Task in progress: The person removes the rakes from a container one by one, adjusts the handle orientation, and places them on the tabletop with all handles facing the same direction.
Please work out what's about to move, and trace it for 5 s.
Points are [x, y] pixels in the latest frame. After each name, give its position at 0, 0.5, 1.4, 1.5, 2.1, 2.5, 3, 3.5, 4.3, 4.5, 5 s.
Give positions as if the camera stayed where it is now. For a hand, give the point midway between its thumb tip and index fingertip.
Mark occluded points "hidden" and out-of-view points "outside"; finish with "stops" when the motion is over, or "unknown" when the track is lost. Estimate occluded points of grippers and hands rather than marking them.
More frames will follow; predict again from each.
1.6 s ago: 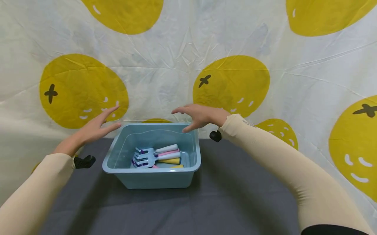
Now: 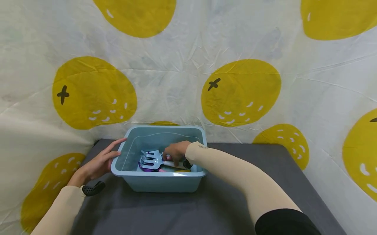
light blue toy rake with pale handle: [162, 162] [161, 162] [166, 151] [167, 147] [190, 124] [217, 119] [251, 125] [264, 144] [273, 161] stops
right hand: [174, 165] [172, 165] [175, 154] [178, 149] [201, 130] [228, 126] [259, 134] [272, 151] [280, 168] stops

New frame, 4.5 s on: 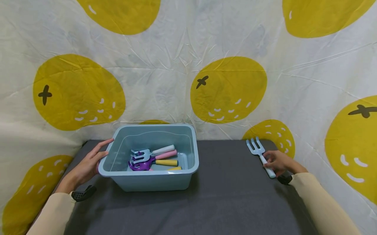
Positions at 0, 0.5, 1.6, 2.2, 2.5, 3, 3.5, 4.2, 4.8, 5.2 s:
light blue toy rake with pale handle: [152, 153] [152, 153] [152, 153] [152, 153] [152, 153] [152, 153] [150, 153] [149, 154] [149, 146] [155, 133]
right hand: [268, 163] [269, 162] [238, 127] [187, 125] [168, 133] [157, 148] [157, 155] [159, 154] [159, 147] [168, 136]

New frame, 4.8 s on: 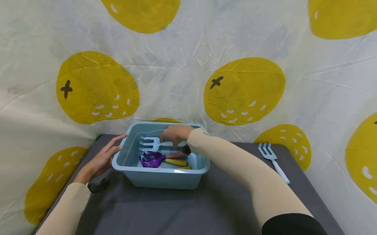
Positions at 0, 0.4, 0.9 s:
light blue toy rake with pale handle: [161, 144] [169, 132] [199, 120]
right hand: [171, 145] [180, 135] [210, 126]

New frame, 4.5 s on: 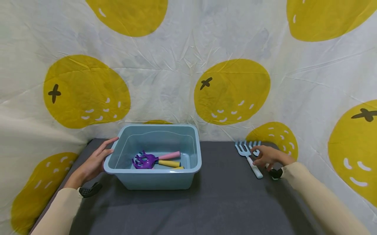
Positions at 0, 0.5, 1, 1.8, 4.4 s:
right hand: [257, 159] [246, 137] [219, 126] [174, 138] unknown

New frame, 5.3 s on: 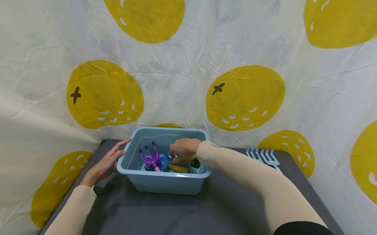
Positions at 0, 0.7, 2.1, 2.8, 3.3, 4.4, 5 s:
dark blue toy rake with yellow handle: [174, 159] [180, 140] [225, 125] [244, 139] [246, 152] [251, 167] [251, 167]
right hand: [180, 161] [186, 143] [228, 128] [247, 144] [249, 156] [252, 171] [252, 170]

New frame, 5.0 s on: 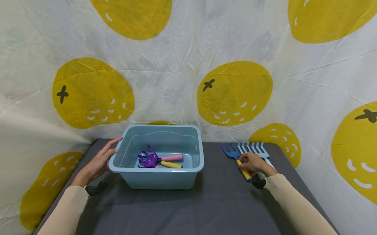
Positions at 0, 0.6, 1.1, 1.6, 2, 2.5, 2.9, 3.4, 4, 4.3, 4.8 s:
purple toy rake with pink handle: [161, 159] [161, 159] [161, 159] [161, 159] [161, 159] [161, 159] [161, 159] [161, 159] [154, 159] stops
right hand: [244, 165] [244, 165] [239, 150] [220, 128] [203, 123] [176, 130] [160, 147] [158, 165] [161, 170] [161, 169] [158, 167]

